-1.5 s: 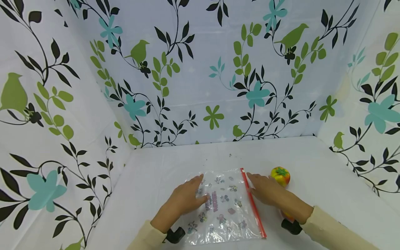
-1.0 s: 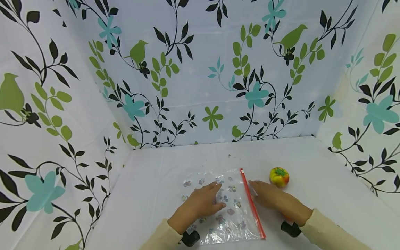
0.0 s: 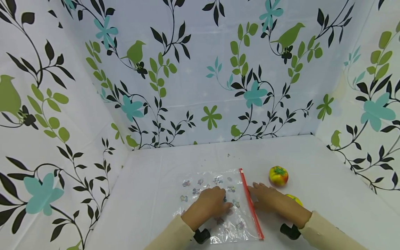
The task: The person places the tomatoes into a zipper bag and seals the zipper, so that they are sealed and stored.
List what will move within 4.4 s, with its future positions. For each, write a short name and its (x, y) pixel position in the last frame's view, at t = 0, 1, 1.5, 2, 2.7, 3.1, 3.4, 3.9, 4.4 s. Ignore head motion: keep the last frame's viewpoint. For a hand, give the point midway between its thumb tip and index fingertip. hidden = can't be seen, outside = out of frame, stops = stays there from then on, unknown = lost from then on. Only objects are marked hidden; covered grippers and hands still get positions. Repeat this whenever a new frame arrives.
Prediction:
left hand: (225, 202) (238, 197) (234, 198) (224, 198) (215, 199) (213, 198) (213, 197) (211, 197) (208, 196)
right hand: (246, 197) (245, 197) (243, 198) (243, 198) (243, 198) (242, 194) (243, 189) (264, 183) (287, 197)

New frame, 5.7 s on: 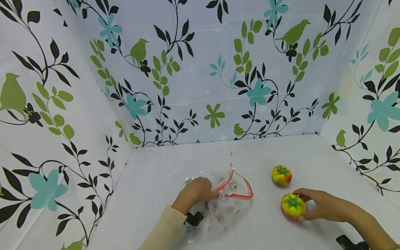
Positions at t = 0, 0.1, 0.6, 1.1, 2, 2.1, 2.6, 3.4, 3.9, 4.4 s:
yellow-red tomato: (293, 206) (291, 205) (264, 186) (243, 185) (239, 189) (238, 189) (231, 190) (227, 195) stops
right hand: (292, 205) (290, 204) (262, 186) (242, 185) (238, 188) (237, 190) (230, 192) (226, 195) stops

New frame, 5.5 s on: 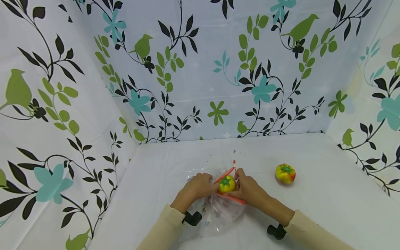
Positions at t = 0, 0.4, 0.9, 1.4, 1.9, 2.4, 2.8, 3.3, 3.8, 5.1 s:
yellow-red tomato: (227, 184) (225, 182) (224, 178) (221, 173) stops
yellow-red tomato: (285, 174) (285, 174) (285, 174) (285, 174) (285, 174) (285, 174) (285, 174) (285, 174) (285, 173) (264, 173)
right hand: (226, 188) (224, 193) (221, 193) (222, 190) (223, 189) (231, 181) (251, 165) (277, 168) (284, 175) (264, 173)

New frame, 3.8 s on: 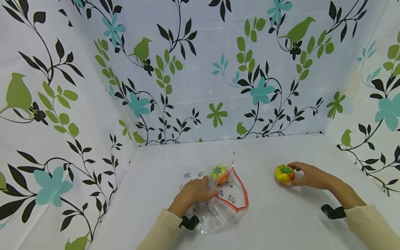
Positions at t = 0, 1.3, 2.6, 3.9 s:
yellow-red tomato: (284, 174) (264, 174) (230, 192) (231, 192)
right hand: (283, 176) (264, 174) (229, 193) (235, 206)

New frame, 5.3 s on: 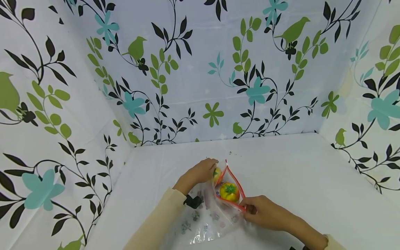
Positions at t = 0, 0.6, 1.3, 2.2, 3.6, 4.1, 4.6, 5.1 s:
clear zipper bag with red seal: (211, 207) (216, 211) (219, 213) (222, 212) (221, 208) stops
yellow-red tomato: (216, 176) (210, 182) (205, 193) stops
yellow-red tomato: (229, 192) (233, 190) (230, 188) (223, 180) (223, 194) stops
left hand: (214, 164) (207, 169) (197, 180) (186, 180) (181, 177) (180, 179) (181, 178) (182, 172)
right hand: (237, 214) (247, 198) (245, 188) (247, 181) (249, 173) (251, 172) (249, 170) (249, 170)

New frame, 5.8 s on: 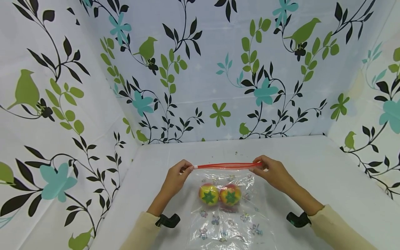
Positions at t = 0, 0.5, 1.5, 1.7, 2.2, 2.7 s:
right hand: (248, 167) (214, 164) (190, 169) (190, 169) (196, 169) (211, 168)

